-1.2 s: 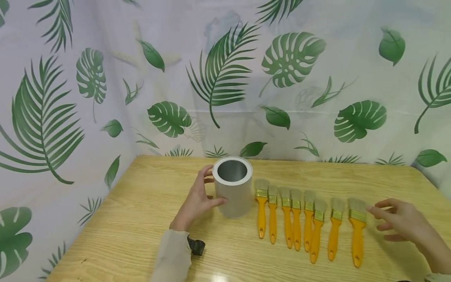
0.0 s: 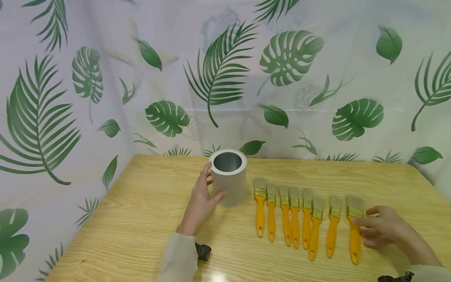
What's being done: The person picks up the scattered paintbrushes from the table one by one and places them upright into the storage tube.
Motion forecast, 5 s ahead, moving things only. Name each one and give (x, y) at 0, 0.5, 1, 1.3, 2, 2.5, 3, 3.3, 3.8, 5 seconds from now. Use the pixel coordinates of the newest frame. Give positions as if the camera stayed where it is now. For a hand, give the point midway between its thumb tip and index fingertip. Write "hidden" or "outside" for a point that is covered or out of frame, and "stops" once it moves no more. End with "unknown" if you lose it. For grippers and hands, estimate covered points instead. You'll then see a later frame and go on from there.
wide orange-handled paintbrush: (355, 225) (355, 226) (358, 225) (357, 220) (338, 197) (315, 172) (295, 157) (284, 149) (264, 140) (227, 164)
right hand: (356, 211) (352, 215) (355, 213) (356, 207) (340, 186) (319, 166) (301, 154) (293, 147) (272, 139) (271, 154)

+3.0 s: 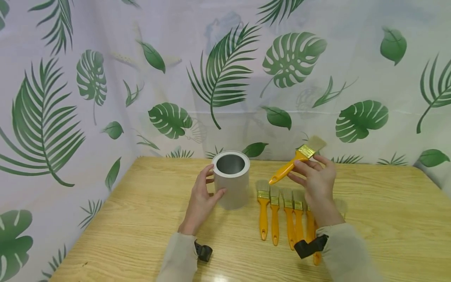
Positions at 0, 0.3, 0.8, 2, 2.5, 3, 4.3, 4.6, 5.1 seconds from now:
wide orange-handled paintbrush: (298, 159) (288, 151) (267, 142) (230, 165) stops
narrow orange-handled paintbrush: (341, 208) (341, 208) (341, 208) (341, 208) (341, 208) (341, 208) (341, 208) (337, 227) (337, 226)
right hand: (305, 156) (296, 149) (275, 141) (275, 155) (294, 164) (318, 175) (340, 204) (338, 210) (337, 211)

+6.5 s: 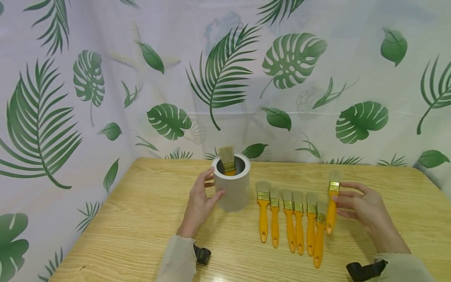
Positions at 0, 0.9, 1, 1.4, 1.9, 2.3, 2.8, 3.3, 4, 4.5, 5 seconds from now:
narrow orange-handled paintbrush: (333, 200) (316, 176) (315, 174) (309, 164) (292, 150) (270, 146) (234, 166) stops
right hand: (331, 186) (322, 168) (321, 166) (316, 157) (300, 146) (279, 142) (257, 147) (277, 152) (308, 169) (323, 182) (329, 196)

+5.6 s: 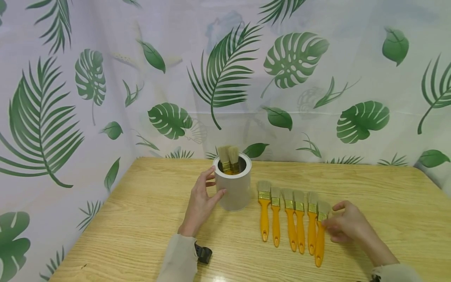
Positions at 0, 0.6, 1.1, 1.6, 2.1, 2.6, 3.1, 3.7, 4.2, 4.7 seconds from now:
narrow orange-handled paintbrush: (321, 230) (328, 225) (330, 223) (328, 210) (328, 199) (325, 188) (317, 175) (305, 157) (290, 146) (262, 145)
right hand: (325, 209) (327, 209) (328, 204) (329, 195) (329, 187) (327, 179) (323, 168) (313, 153) (297, 144) (270, 143)

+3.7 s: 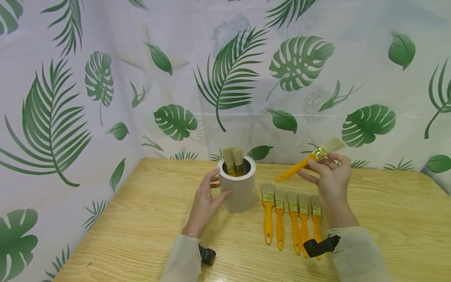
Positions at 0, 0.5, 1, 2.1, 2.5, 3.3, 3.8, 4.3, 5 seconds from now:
narrow orange-handled paintbrush: (310, 160) (295, 149) (267, 147) (246, 167) stops
right hand: (318, 156) (302, 146) (275, 145) (296, 163) (312, 171) (324, 193) (320, 203) (317, 210) (318, 204)

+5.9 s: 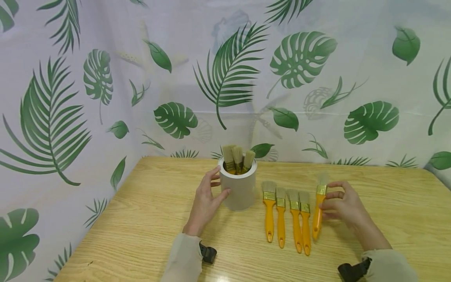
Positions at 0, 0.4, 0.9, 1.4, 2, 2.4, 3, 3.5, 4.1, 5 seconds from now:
narrow orange-handled paintbrush: (320, 204) (318, 193) (316, 180) (313, 171) (297, 153) (282, 146) (253, 150) (239, 165) stops
right hand: (321, 191) (320, 183) (320, 173) (320, 165) (304, 150) (288, 145) (259, 150) (275, 152) (302, 167) (312, 192)

